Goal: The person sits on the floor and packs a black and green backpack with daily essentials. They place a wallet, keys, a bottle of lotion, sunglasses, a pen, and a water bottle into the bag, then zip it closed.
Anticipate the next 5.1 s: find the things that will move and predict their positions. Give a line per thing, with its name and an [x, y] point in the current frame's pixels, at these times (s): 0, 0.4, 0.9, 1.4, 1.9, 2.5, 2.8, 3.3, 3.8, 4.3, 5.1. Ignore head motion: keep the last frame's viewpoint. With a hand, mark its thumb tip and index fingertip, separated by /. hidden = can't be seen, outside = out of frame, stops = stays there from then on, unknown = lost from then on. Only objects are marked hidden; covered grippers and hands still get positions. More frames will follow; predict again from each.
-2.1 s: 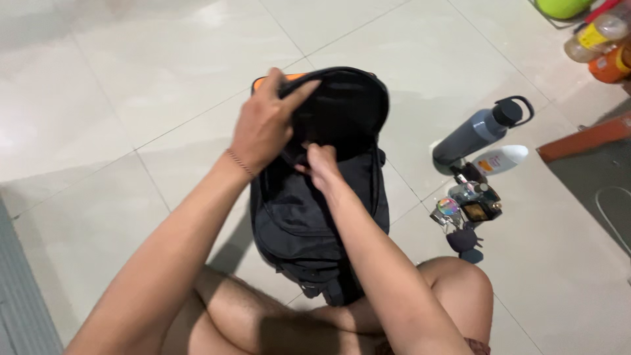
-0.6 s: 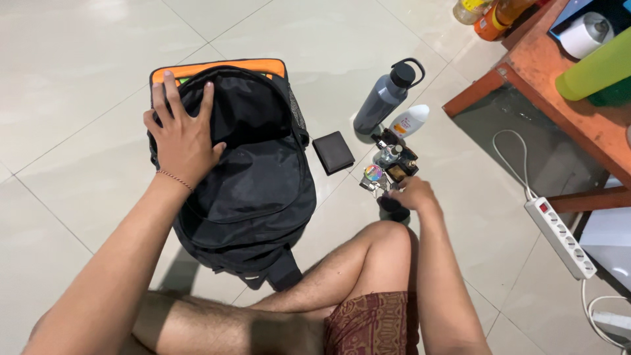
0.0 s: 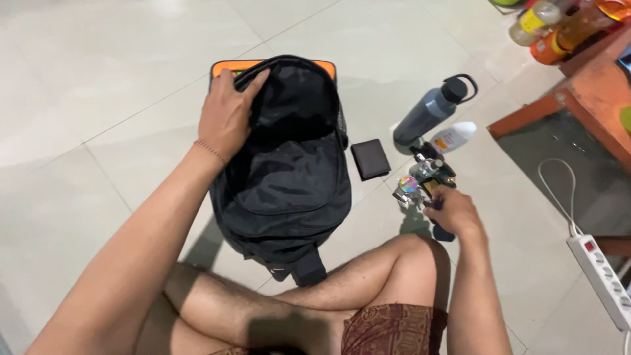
black, green and orange backpack: [281, 168] [276, 169] [264, 180] [260, 170] [261, 172] [269, 166] [272, 168] [269, 171] [268, 170] [257, 173] [251, 169]
dark key fob pouch with chain: [437, 205] [400, 170] [259, 156] hidden hidden hidden hidden hidden hidden hidden hidden
black and gold perfume bottle: [437, 185] [437, 185] [437, 185] [437, 185] [437, 185] [427, 183] [430, 185] [414, 190] [318, 180] hidden hidden
left hand: [242, 109]/[264, 70] [240, 109]/[264, 66] [231, 103]/[266, 59] [224, 105]/[257, 61] [236, 129]/[266, 91] [250, 155]/[248, 103] [254, 162]/[244, 106] [259, 162]/[236, 107] [247, 148]/[238, 97] [218, 92]/[228, 73] [221, 114]/[231, 99]
right hand: [426, 213]/[436, 199] [412, 162]/[411, 147] [264, 143]/[256, 143] [227, 122]/[226, 111] [332, 174]/[323, 170] [426, 187]/[444, 175] [427, 186]/[444, 182] [434, 177]/[420, 182] [332, 176]/[334, 169] [260, 123]/[258, 123] [270, 178]/[262, 165]

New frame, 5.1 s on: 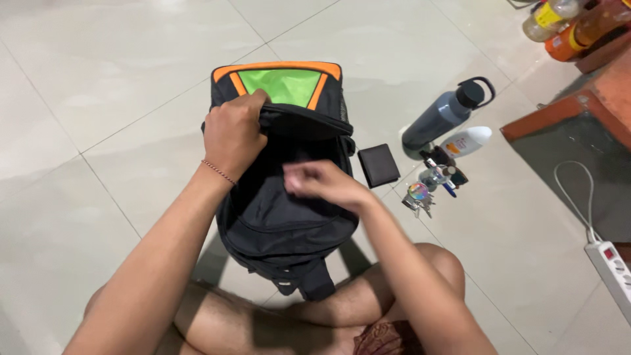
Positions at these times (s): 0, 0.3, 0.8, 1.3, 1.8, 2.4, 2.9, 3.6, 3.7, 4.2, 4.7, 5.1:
black, green and orange backpack: [284, 176] [288, 173] [286, 164] [287, 167] [288, 171] [295, 174] [292, 164] [291, 166] [295, 166] [286, 161] stops
clear glass perfume bottle: [434, 177] [434, 177] [436, 172] [435, 171] [417, 181] [291, 139] hidden hidden hidden hidden hidden hidden
left hand: [253, 121]/[264, 106] [279, 163]/[286, 142] [281, 178]/[290, 171] [281, 183]/[292, 171] [276, 173]/[284, 160] [270, 85]/[271, 80] [268, 90]/[269, 89] [265, 98]/[268, 96] [268, 107]/[274, 99] [279, 197]/[290, 176] [283, 213]/[294, 186] [280, 215]/[292, 187]
right hand: [298, 184]/[289, 171] [430, 166]/[433, 159] [432, 178]/[443, 159] [452, 169]/[448, 157] [435, 175]/[427, 167] [297, 140]/[299, 142] [295, 102]/[295, 94] [302, 174]/[297, 156] [329, 185]/[316, 174] [450, 189]/[444, 189] [453, 210]/[457, 209] [478, 147]/[510, 127]

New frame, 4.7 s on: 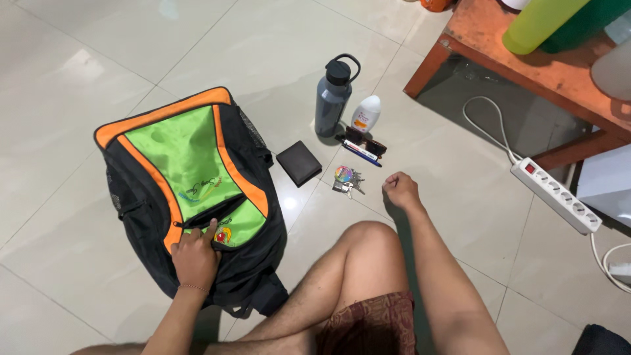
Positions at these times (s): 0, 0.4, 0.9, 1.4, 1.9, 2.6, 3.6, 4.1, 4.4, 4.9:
black, green and orange backpack: [195, 197] [193, 201] [188, 204] [192, 202] [192, 203] [180, 213] [151, 206] [178, 201] [189, 194] [182, 201]
white lotion bottle: [366, 114] [366, 114] [378, 111] [363, 163] [324, 204] [230, 185] hidden hidden hidden hidden
keys with colorful round keychain: [346, 177] [346, 177] [346, 177] [346, 177] [346, 177] [346, 177] [346, 177] [346, 177] [346, 177] [350, 163]
left hand: [214, 252]/[215, 222] [211, 256]/[213, 223] [213, 259]/[213, 225] [214, 257]/[215, 223] [215, 253]/[215, 224] [148, 137]/[149, 122] [134, 157]/[138, 141] [202, 237]/[205, 205] [224, 253]/[217, 216] [221, 255]/[215, 219]
right hand: [385, 185]/[389, 183] [375, 124]/[394, 98] [388, 106]/[400, 98] [377, 133]/[375, 129] [328, 169]/[326, 162] [254, 189]/[265, 185] [215, 146]/[211, 140] [337, 151]/[334, 148] [352, 162]/[357, 154] [350, 157]/[356, 154]

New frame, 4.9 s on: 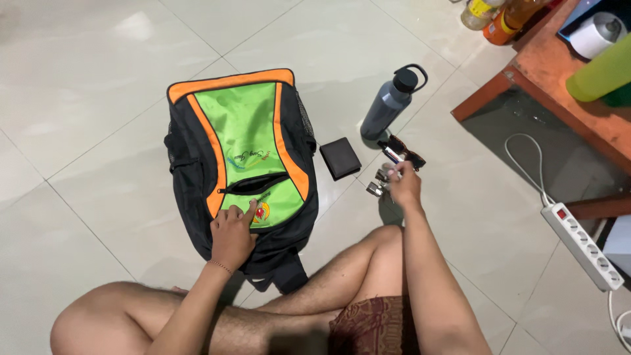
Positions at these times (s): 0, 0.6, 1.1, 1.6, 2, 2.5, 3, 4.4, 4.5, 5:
keys with colorful round keychain: [392, 176] [333, 176] [274, 196] [282, 198] [288, 196] [296, 192] [350, 181] [325, 215] [316, 225] [294, 253]
small silver padlock: [381, 177] [381, 177] [381, 177] [381, 177] [381, 177] [381, 177] [381, 177] [305, 193] [296, 198] [281, 214]
left hand: [254, 238]/[256, 202] [288, 188]/[305, 189] [281, 198]/[284, 179] [283, 203]/[271, 174] [286, 198]/[288, 193] [286, 203]/[296, 190] [317, 177]/[326, 178] [300, 191]/[300, 190] [294, 196]/[292, 195] [282, 213]/[277, 204]
right hand: [392, 170]/[398, 168] [359, 167]/[354, 159] [305, 194]/[306, 186] [295, 198]/[299, 194] [299, 198]/[301, 194] [304, 186]/[307, 179] [360, 181]/[363, 178] [322, 207]/[325, 204] [314, 210]/[316, 206] [300, 220]/[301, 217]

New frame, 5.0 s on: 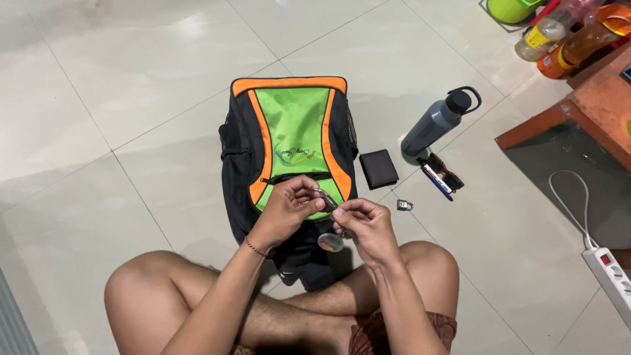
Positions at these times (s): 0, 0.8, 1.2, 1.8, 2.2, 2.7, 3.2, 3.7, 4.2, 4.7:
keys with colorful round keychain: [335, 235] [327, 233] [319, 225] [321, 224] [318, 219] [324, 231] [324, 230] [320, 234] [327, 232] [324, 239]
small silver padlock: [325, 199] [314, 207] [309, 206] [300, 204] [300, 204] [300, 208] [308, 212] [310, 211] [302, 208] [304, 214]
left hand: [322, 202]/[318, 193] [311, 207]/[304, 205] [306, 207]/[301, 204] [298, 204]/[295, 204] [298, 205]/[295, 204] [297, 207]/[296, 207] [306, 212]/[302, 212] [309, 216]/[301, 213] [300, 207]/[296, 207] [301, 219]/[289, 212]
right hand: [338, 212]/[338, 209] [326, 215]/[325, 217] [320, 217]/[320, 220] [310, 223]/[315, 216] [312, 218]/[312, 214] [331, 209]/[330, 210] [332, 209]/[332, 212] [327, 209]/[326, 214] [314, 221]/[315, 211] [325, 218]/[318, 227]

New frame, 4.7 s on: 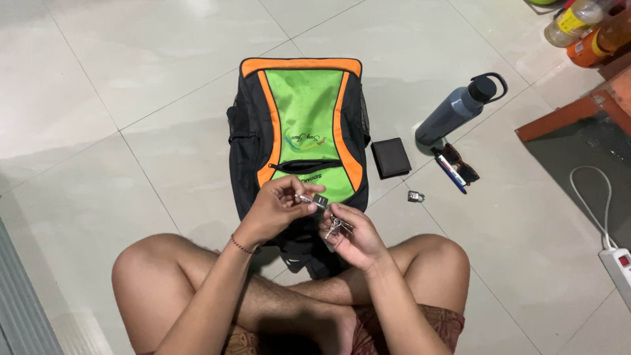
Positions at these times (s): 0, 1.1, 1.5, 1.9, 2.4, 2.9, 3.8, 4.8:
keys with colorful round keychain: [336, 227] [382, 204] [435, 221] [437, 212] [398, 199] [374, 203] [339, 241] [370, 235]
small silver padlock: [317, 201] hidden hidden hidden hidden hidden [349, 226] [387, 220]
small silver padlock: [415, 197] [415, 197] [409, 208] [412, 209] [371, 168] [348, 172] [333, 193] [381, 197]
left hand: [314, 205]/[302, 198] [386, 188]/[383, 185] [404, 211]/[411, 197] [406, 215]/[408, 208] [368, 169]/[365, 167] [350, 177]/[344, 171] [341, 201]/[327, 193] [310, 206]/[316, 189]
right hand: [338, 205]/[330, 214] [389, 197]/[383, 194] [445, 212]/[434, 212] [440, 209]/[430, 210] [389, 192]/[385, 196] [361, 194]/[361, 194] [353, 197]/[344, 215] [398, 195]/[384, 193]

